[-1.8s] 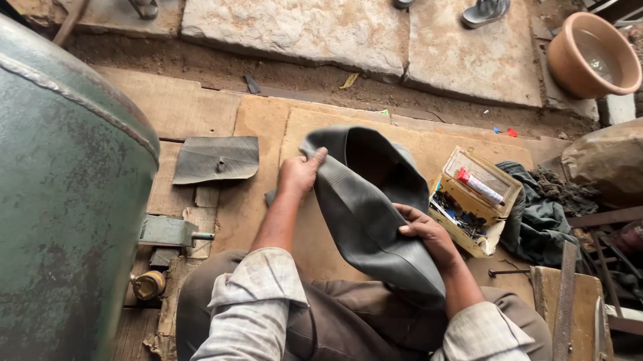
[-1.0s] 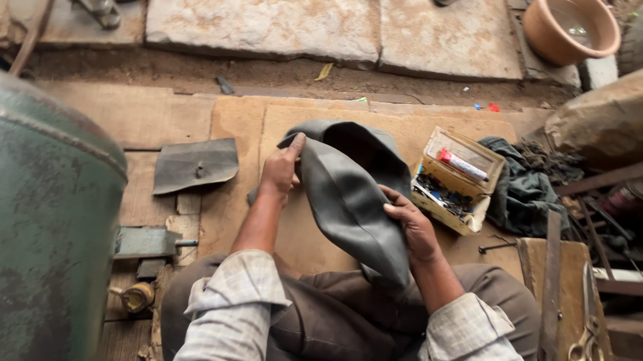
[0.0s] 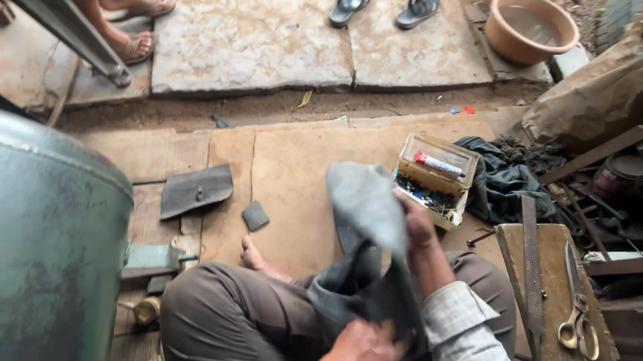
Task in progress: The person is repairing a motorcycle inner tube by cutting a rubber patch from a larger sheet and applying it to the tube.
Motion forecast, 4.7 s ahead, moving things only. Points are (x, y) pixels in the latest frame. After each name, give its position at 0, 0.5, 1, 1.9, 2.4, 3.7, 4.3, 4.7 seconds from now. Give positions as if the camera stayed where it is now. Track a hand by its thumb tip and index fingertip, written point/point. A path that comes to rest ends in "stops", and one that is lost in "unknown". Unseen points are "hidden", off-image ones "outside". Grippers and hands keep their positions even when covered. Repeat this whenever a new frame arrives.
grey rubber inner tube: (370, 246) (383, 244) (369, 232) (366, 231) (363, 250) (356, 274) (363, 284) (370, 271)
left hand: (391, 351)/(400, 341) (366, 238)/(372, 241) (422, 239)/(409, 246) (401, 240)/(391, 252) (321, 196)/(332, 199) (387, 322)/(388, 279) (311, 217)/(302, 205) (294, 233)/(293, 227)
right hand: (398, 189)/(382, 188) (415, 189)/(401, 184) (408, 193)/(394, 189) (396, 197)/(392, 187) (386, 198)/(369, 200) (355, 243)/(346, 212) (374, 211)/(369, 205) (380, 205)/(370, 199)

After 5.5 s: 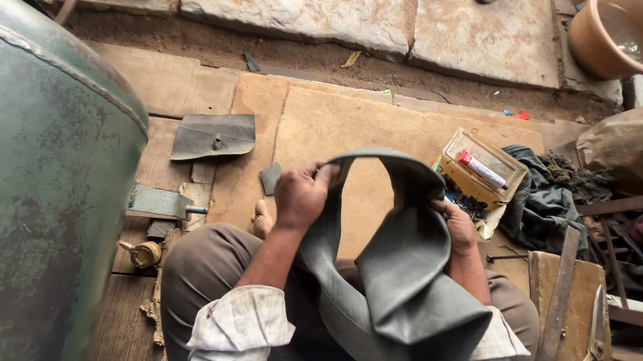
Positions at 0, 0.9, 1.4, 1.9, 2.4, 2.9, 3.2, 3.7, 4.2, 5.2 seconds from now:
grey rubber inner tube: (392, 256) (366, 226) (393, 210) (390, 198) (380, 169) (370, 193) (426, 82) (379, 208) (377, 209) (362, 206)
left hand: (331, 168)/(331, 171) (306, 149)/(297, 164) (304, 151)/(296, 159) (292, 145)/(289, 153) (253, 133)/(257, 137) (286, 139)/(281, 136) (444, 247)/(434, 244) (373, 297)/(379, 294) (375, 303)/(378, 298) (350, 216)/(324, 219)
right hand: (435, 200)/(422, 193) (381, 268)/(381, 234) (494, 211)/(492, 194) (500, 204)/(509, 188) (507, 196)/(522, 183) (477, 196)/(483, 178) (502, 150)/(511, 130) (470, 194)/(451, 189) (453, 198)/(451, 190) (405, 204)/(430, 197)

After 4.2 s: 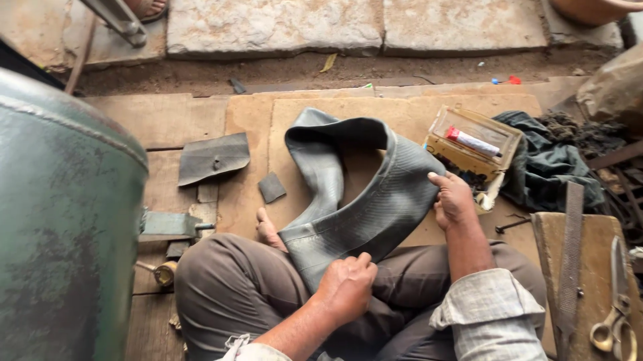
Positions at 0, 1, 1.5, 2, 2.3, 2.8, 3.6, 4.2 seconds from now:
grey rubber inner tube: (357, 199) (348, 199) (351, 195) (339, 168) (340, 164) (335, 166) stops
left hand: (365, 287)/(366, 281) (337, 210)/(317, 218) (331, 215)/(315, 211) (293, 151)/(284, 167) (304, 155)/(285, 179) (311, 166)/(304, 177) (310, 175)/(286, 187) (260, 180)/(255, 179)
right hand: (431, 175)/(429, 168) (384, 189)/(412, 178) (366, 218)/(351, 195) (413, 189)/(404, 188) (408, 191)/(401, 182) (346, 215)/(349, 207) (356, 224)/(367, 194) (354, 221)/(364, 208)

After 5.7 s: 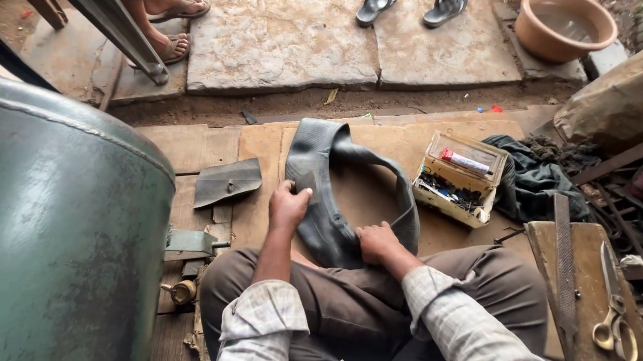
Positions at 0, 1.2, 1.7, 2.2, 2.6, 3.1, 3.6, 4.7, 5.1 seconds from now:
small rubber patch: (306, 188) (336, 186) (330, 192) (320, 178) (331, 177) (342, 198) (341, 205) stops
large brass-handled scissors: (614, 303) (620, 313) (642, 264) (378, 216) (356, 229) (358, 234) (358, 240) (356, 238) (355, 230)
left hand: (308, 189)/(297, 186) (327, 199)/(327, 182) (325, 198)/(328, 190) (312, 181)/(317, 182) (331, 183)/(331, 181) (344, 199)/(344, 199) stops
right hand: (367, 248)/(361, 239) (599, 330)/(615, 338) (626, 301)/(618, 296) (382, 244)/(379, 257) (360, 247)/(355, 263) (356, 251)/(355, 263) (356, 253)/(354, 264) (344, 264)/(356, 268) (342, 255)/(350, 254)

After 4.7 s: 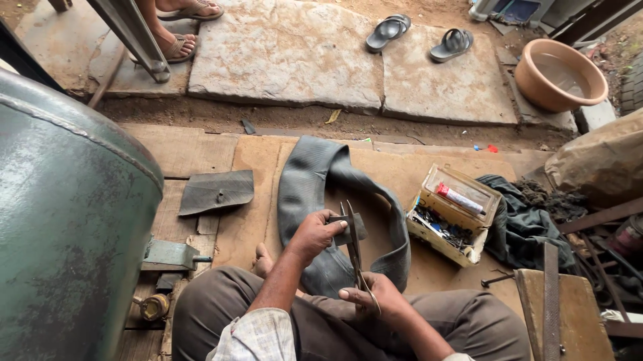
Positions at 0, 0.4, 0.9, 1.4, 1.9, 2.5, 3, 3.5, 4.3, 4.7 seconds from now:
small rubber patch: (348, 229) (350, 229) (350, 232) (348, 232) (352, 235) (348, 234) (348, 238) (340, 222) (362, 228) (360, 227)
large brass-handled scissors: (357, 263) (356, 254) (356, 257) (355, 259) (357, 255) (355, 256) (358, 254) (365, 251) stops
left hand: (345, 223)/(344, 225) (347, 224)/(347, 225) (346, 227)/(348, 228) (345, 222)/(345, 228) (350, 226)/(350, 232) (347, 225)/(346, 230) (352, 231)/(352, 235) (334, 215)/(336, 216) (362, 233)/(362, 228) (361, 233)/(359, 229)
right hand: (342, 290)/(354, 295) (341, 280)/(348, 279) (349, 271)/(350, 283) (344, 276)/(349, 285) (348, 267)/(351, 278) (344, 271)/(350, 282) (347, 266)/(354, 279) (351, 262)/(356, 271) (365, 255)/(357, 266) (365, 254)/(355, 268)

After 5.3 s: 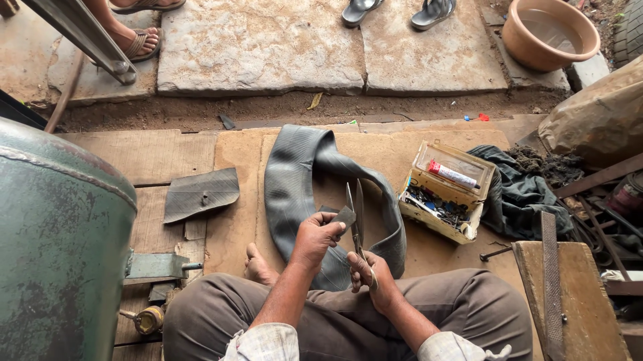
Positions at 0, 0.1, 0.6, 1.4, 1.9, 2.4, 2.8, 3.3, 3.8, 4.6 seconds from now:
small rubber patch: (345, 218) (342, 217) (335, 217) (337, 221) (333, 222) (331, 221) (331, 220) (335, 223) (330, 220) (329, 214)
left hand: (343, 224)/(342, 219) (340, 222)/(338, 216) (331, 220)/(329, 214) (344, 225)/(340, 225) (340, 225)/(336, 225) (335, 222)/(331, 223) (337, 220)/(337, 225) (342, 225)/(342, 229) (337, 223)/(335, 226) (336, 219)/(335, 220)
right hand: (351, 254)/(353, 267) (349, 254)/(354, 269) (341, 261)/(352, 272) (343, 262)/(348, 271) (341, 263)/(350, 274) (338, 267)/(349, 278) (340, 269)/(347, 278) (342, 265)/(348, 273) (340, 266)/(349, 277) (338, 270)/(345, 279)

